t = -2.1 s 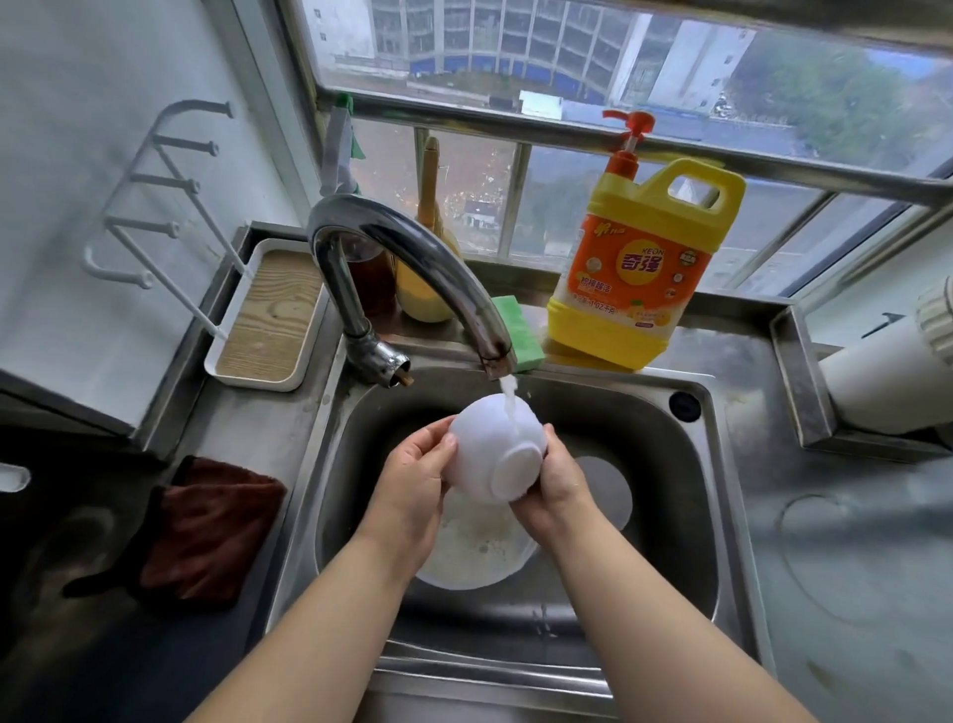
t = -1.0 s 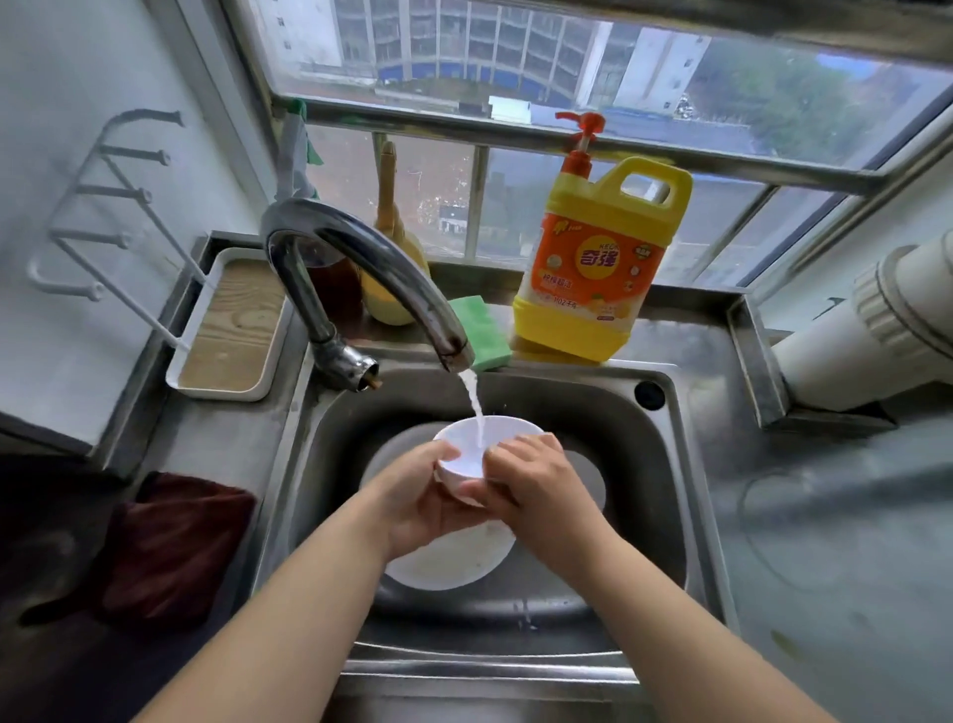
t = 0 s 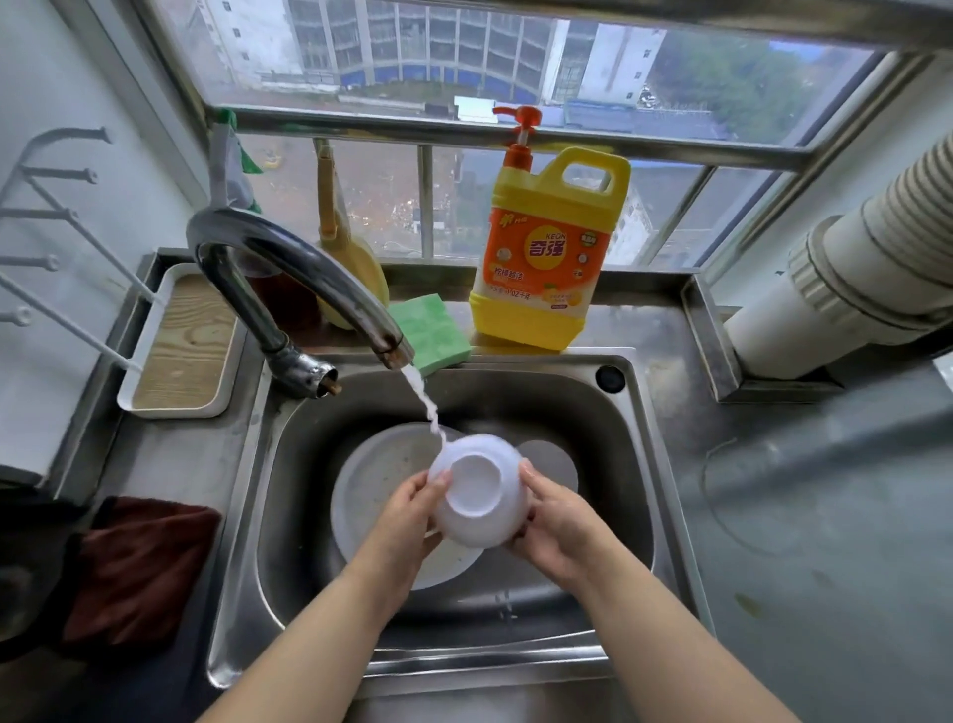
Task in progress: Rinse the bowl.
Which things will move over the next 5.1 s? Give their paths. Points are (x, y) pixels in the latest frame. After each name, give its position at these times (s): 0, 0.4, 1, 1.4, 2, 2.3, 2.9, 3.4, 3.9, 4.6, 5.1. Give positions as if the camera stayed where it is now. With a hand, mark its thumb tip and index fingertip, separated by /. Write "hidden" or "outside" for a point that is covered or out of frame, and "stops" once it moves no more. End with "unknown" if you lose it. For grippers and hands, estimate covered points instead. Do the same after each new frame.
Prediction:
small white bowl: (478, 489) (540, 503) (741, 443) (734, 440) stops
small white bowl: (548, 467) (548, 467) (548, 467) (548, 467) (537, 472) (499, 450) (420, 458) (426, 448) (442, 456) (432, 444) (429, 435)
left hand: (450, 467)/(458, 473) (539, 484)/(528, 469) (535, 510)/(541, 510) (498, 494)/(508, 496) (414, 513)/(421, 506) (418, 499)/(424, 496) (392, 489)/(403, 451) (410, 473)/(426, 442) (411, 478)/(421, 443) (381, 438)/(400, 419) (398, 420)/(397, 403)
right hand: (514, 459)/(492, 473) (582, 480)/(551, 493) (716, 496)/(731, 494) (694, 472)/(701, 450) (533, 499)/(529, 500) (526, 542)/(514, 522) (447, 499)/(455, 499) (438, 485)/(450, 478) (462, 509)/(480, 497) (470, 419)/(450, 427) (460, 407)/(430, 419)

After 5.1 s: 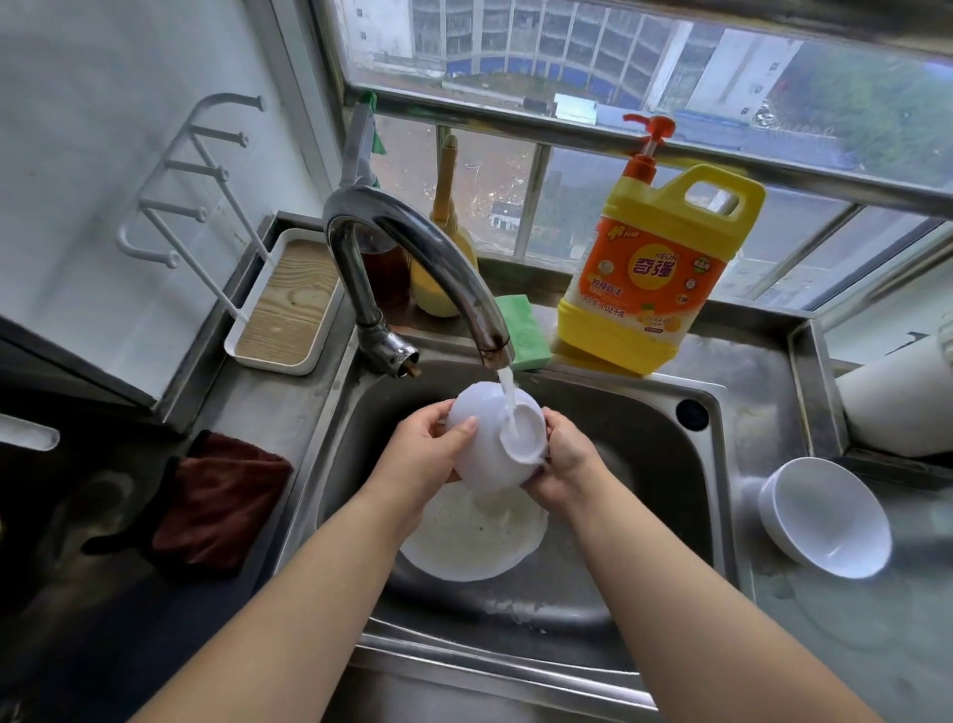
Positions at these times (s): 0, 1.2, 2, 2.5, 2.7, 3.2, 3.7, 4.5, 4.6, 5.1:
small white bowl: (497, 435) (499, 462) (503, 460) (503, 458) (512, 462) (502, 479) (502, 475) (511, 462) (514, 451) (512, 445)
left hand: (473, 415)/(473, 398) (481, 422)/(496, 464) (465, 480)/(485, 430) (468, 484)/(480, 442) (476, 485)/(479, 448) (470, 504)/(490, 448) (465, 499)/(476, 457) (474, 428)/(496, 446) (467, 429)/(486, 420) (519, 435)/(491, 410)
right hand: (532, 413)/(500, 419) (487, 469)/(499, 467) (521, 527)/(523, 524) (508, 530)/(515, 529) (522, 542)/(533, 533) (521, 545)/(528, 539) (523, 543)/(533, 533) (530, 457)/(538, 484) (555, 438)/(529, 460) (564, 448)/(531, 451)

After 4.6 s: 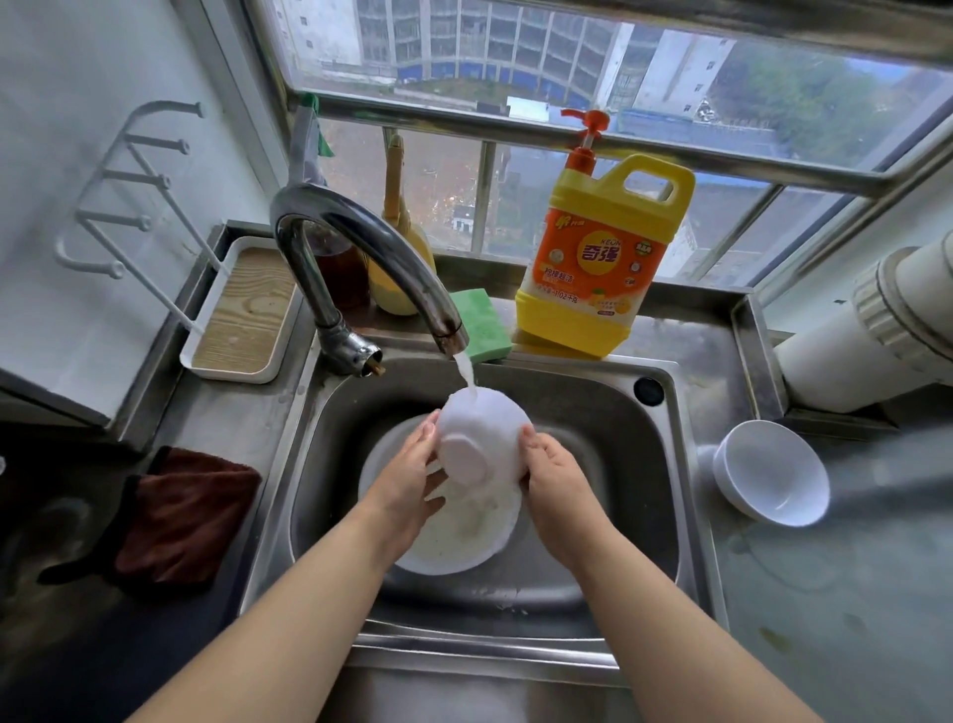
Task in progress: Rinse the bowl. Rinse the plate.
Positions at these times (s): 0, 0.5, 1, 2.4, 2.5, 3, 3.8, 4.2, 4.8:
small white bowl: (482, 440) (481, 435) (457, 415) (645, 498) (711, 481) (756, 464) (779, 470) stops
large white plate: (453, 511) (453, 511) (453, 511) (453, 511) (453, 511) (453, 511) (453, 511) (441, 487) (449, 488)
left hand: (434, 421)/(453, 411) (483, 420)/(456, 400) (425, 397)/(432, 384) (531, 509)/(537, 510) (545, 500)/(554, 499) (587, 481)/(598, 486) (466, 467)/(478, 468) (388, 492)/(394, 484) (382, 505)/(389, 495)
right hand: (519, 421)/(496, 445) (530, 432)/(498, 438) (512, 414)/(477, 419) (651, 536)/(663, 556) (716, 529)/(727, 551) (753, 500)/(762, 512) (609, 478)/(611, 452) (500, 506)/(533, 496) (507, 512)/(519, 516)

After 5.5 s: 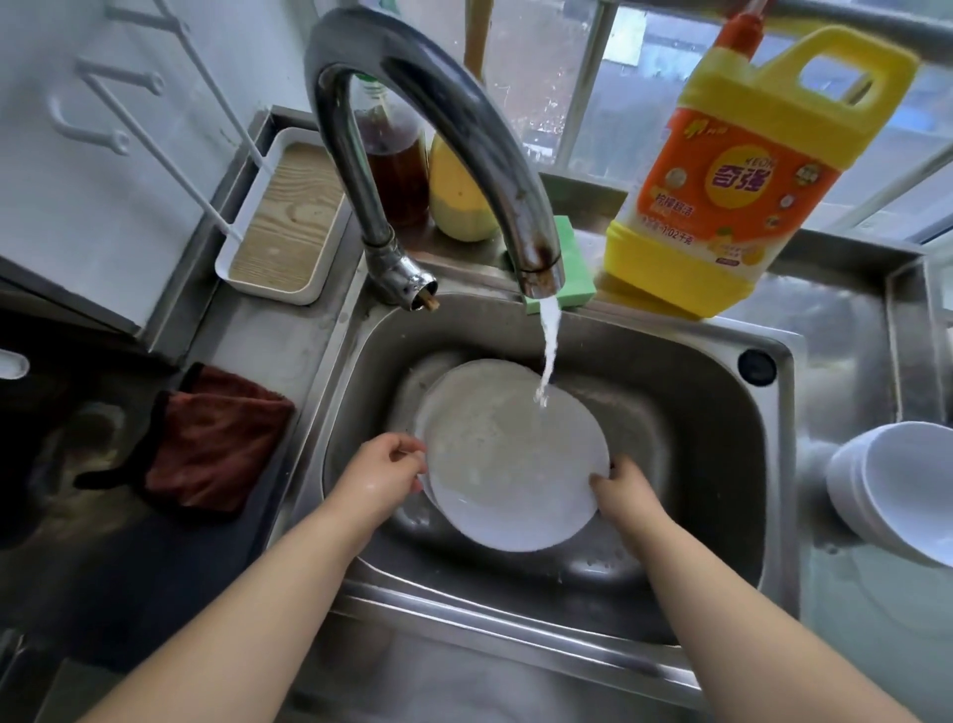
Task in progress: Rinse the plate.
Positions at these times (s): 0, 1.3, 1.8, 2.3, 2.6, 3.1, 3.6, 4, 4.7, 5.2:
large white plate: (511, 455) (561, 376) (506, 462) (633, 491) (676, 438) (538, 381) (494, 474) (586, 501) (574, 448) (544, 446)
left hand: (416, 454)/(424, 447) (460, 394)/(474, 379) (401, 459)/(418, 461) (493, 496)/(510, 502) (529, 458)/(540, 441) (433, 371)/(445, 337) (376, 468)/(387, 438) (452, 509)/(467, 492) (499, 369)/(527, 409) (464, 434)/(480, 428)
right hand: (593, 473)/(597, 458) (620, 450)/(618, 434) (606, 476)/(585, 475) (743, 506)/(739, 530) (770, 494)/(762, 502) (602, 447)/(592, 436) (591, 500)/(580, 507) (691, 511)/(687, 513) (639, 504)/(620, 448) (621, 520)/(636, 454)

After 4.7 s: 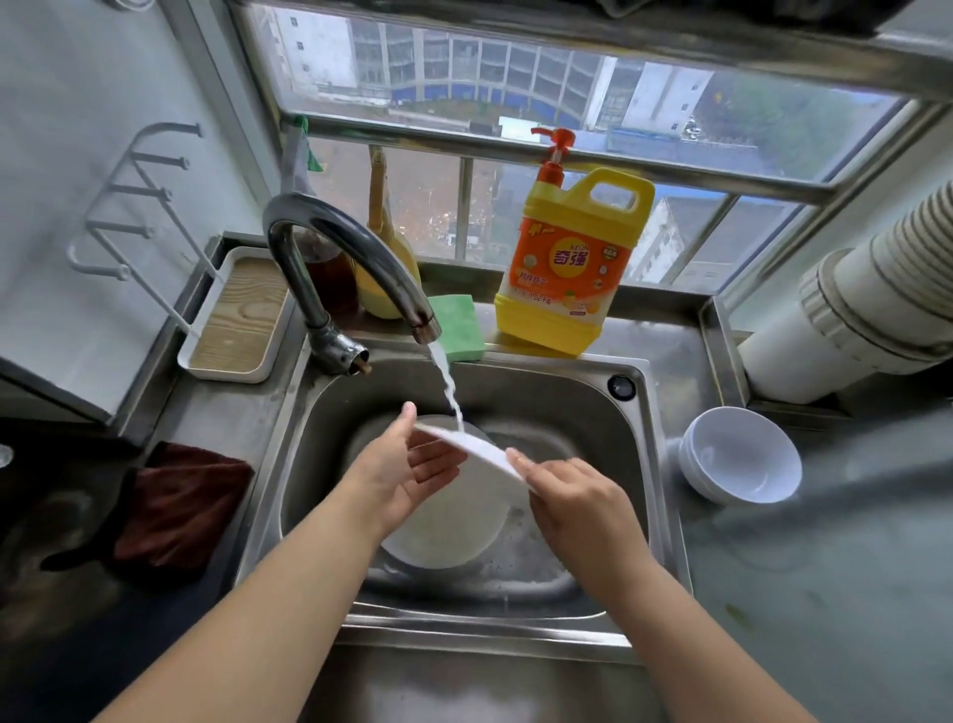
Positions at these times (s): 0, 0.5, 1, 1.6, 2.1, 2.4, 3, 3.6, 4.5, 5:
large white plate: (476, 453) (458, 459) (485, 442) (464, 440) (422, 477) (445, 465) (522, 455) (466, 465) (482, 471) (504, 466)
left hand: (419, 407)/(444, 435) (398, 463)/(410, 457) (433, 452)/(442, 434) (416, 442)/(423, 425) (350, 492)/(363, 473) (365, 493)/(374, 474) (434, 480)/(447, 475) (370, 468)/(382, 460) (386, 497)/(387, 489) (438, 475)/(446, 483)
right hand: (537, 494)/(514, 452) (520, 504)/(531, 458) (561, 512)/(543, 511) (554, 511)/(527, 512) (511, 491)/(489, 492) (540, 469)/(518, 457) (611, 457)/(596, 446) (553, 487)/(535, 476) (565, 448)/(545, 458) (500, 515)/(501, 513)

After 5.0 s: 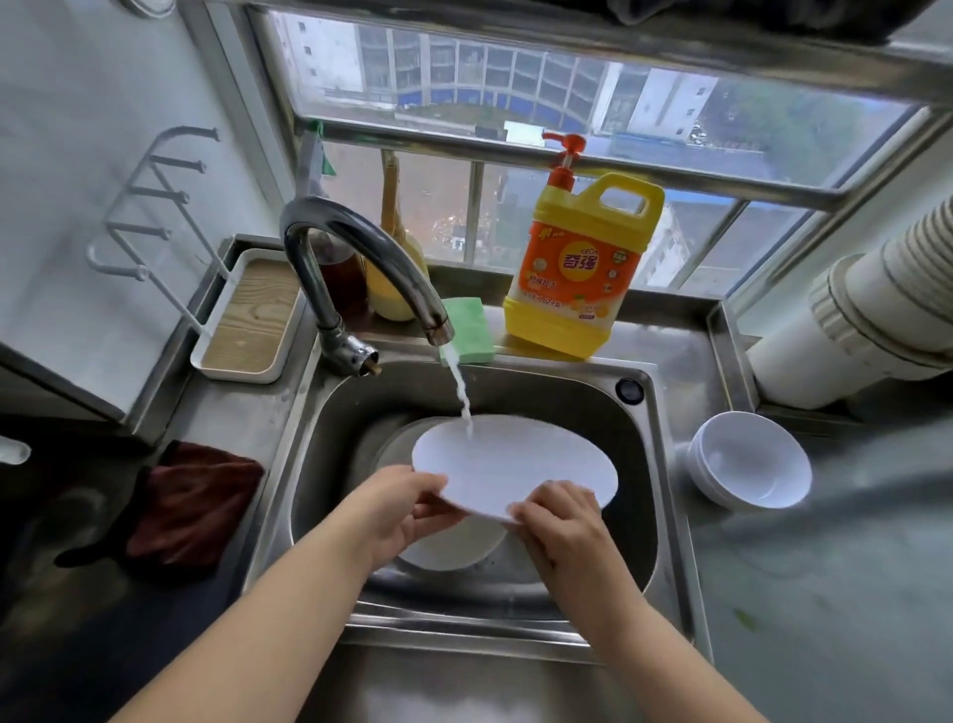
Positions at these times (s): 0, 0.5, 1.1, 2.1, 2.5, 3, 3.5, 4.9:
large white plate: (514, 468) (480, 430) (455, 468) (474, 414) (446, 466) (538, 488) (659, 483) (768, 470)
left hand: (448, 477)/(455, 484) (410, 464)/(411, 424) (366, 472)/(382, 459) (386, 417)/(397, 395) (352, 460)/(365, 463) (454, 552)/(455, 561) (564, 504)/(569, 482) (393, 485)/(398, 484)
right hand: (510, 517)/(511, 515) (563, 481)/(584, 456) (546, 483)/(533, 490) (539, 467)/(537, 465) (534, 490)/(519, 503) (603, 449)/(602, 472) (781, 543)/(774, 543) (506, 508)/(530, 504)

